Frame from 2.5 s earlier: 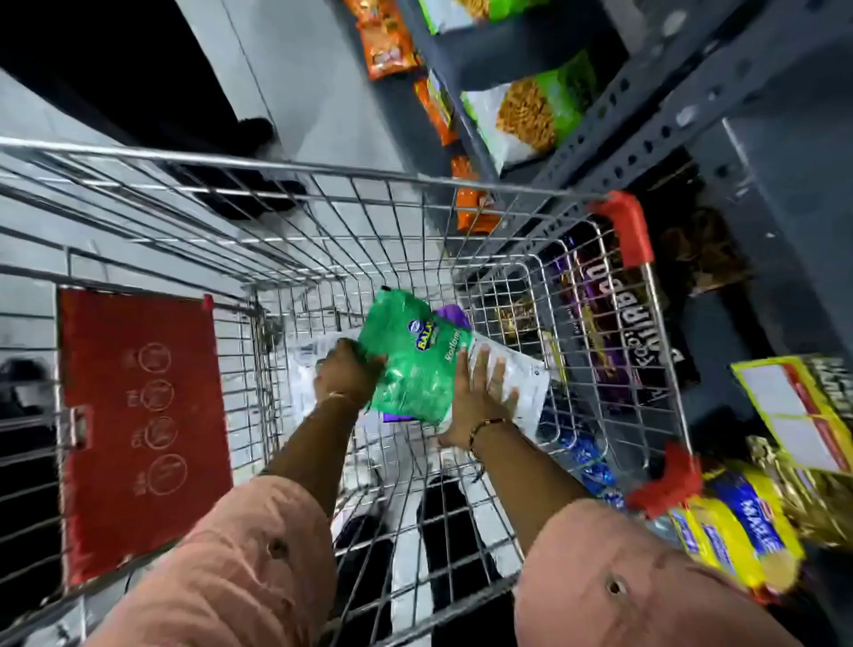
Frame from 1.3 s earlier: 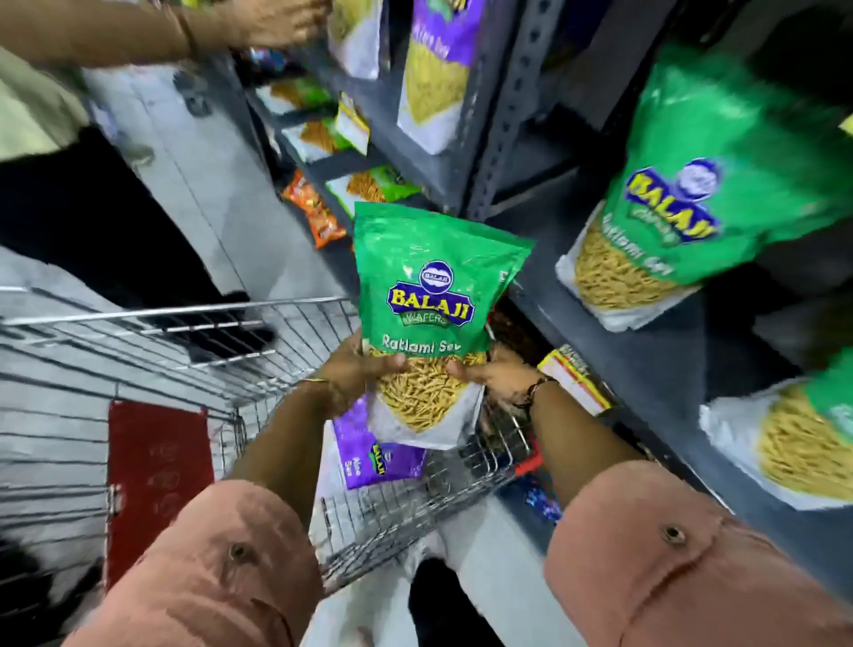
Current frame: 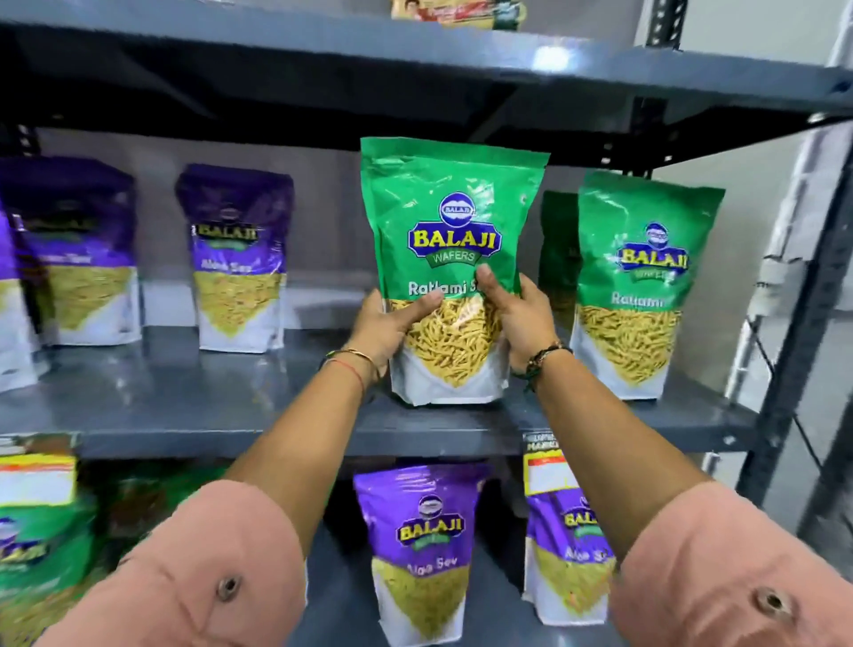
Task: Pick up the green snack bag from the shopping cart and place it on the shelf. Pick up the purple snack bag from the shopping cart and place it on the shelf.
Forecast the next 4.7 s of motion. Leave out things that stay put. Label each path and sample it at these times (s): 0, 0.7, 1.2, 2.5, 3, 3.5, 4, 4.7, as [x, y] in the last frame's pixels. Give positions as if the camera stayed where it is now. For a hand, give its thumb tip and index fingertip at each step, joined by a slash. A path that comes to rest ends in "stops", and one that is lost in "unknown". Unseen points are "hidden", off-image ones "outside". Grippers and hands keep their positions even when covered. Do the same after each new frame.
green Balaji Ratlami Sev bag: [450, 271] [473, 281] [451, 279] hidden hidden hidden [456, 277] [456, 277]
left hand: [446, 303]/[435, 287] [470, 369]/[460, 316] [448, 345]/[432, 303] outside outside outside outside outside
right hand: [470, 261]/[474, 267] [544, 180]/[532, 208] [477, 284]/[479, 288] outside outside outside outside outside

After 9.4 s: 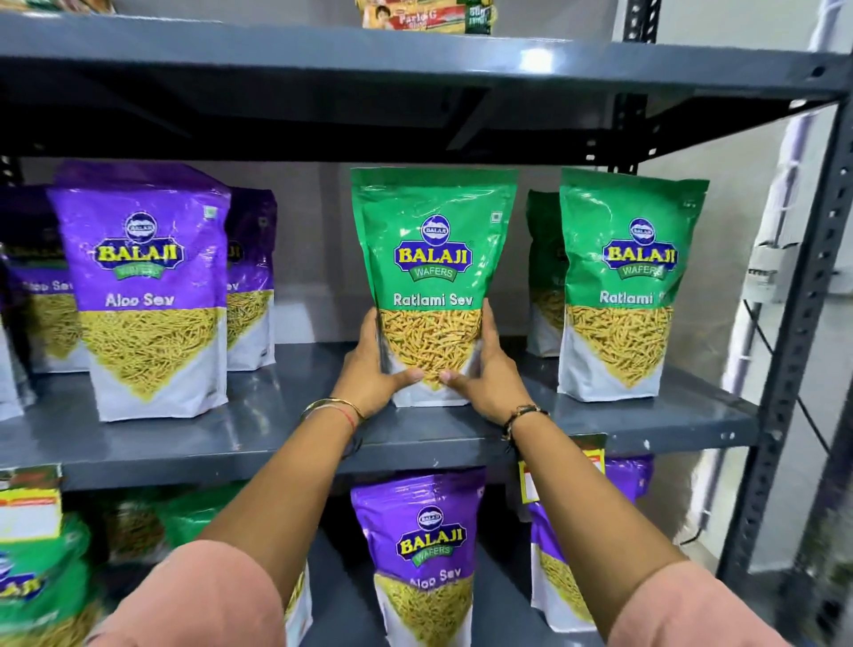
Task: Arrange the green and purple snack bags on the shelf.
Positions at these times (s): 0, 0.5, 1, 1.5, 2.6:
left hand: [426, 371]/[387, 303] [451, 374]/[387, 306] [441, 371]/[392, 311] [441, 370]/[391, 311] [45, 350]/outside
right hand: [441, 373]/[487, 300] [561, 332]/[703, 290] [569, 363]/[666, 309] [568, 363]/[664, 311] [120, 385]/[229, 299]

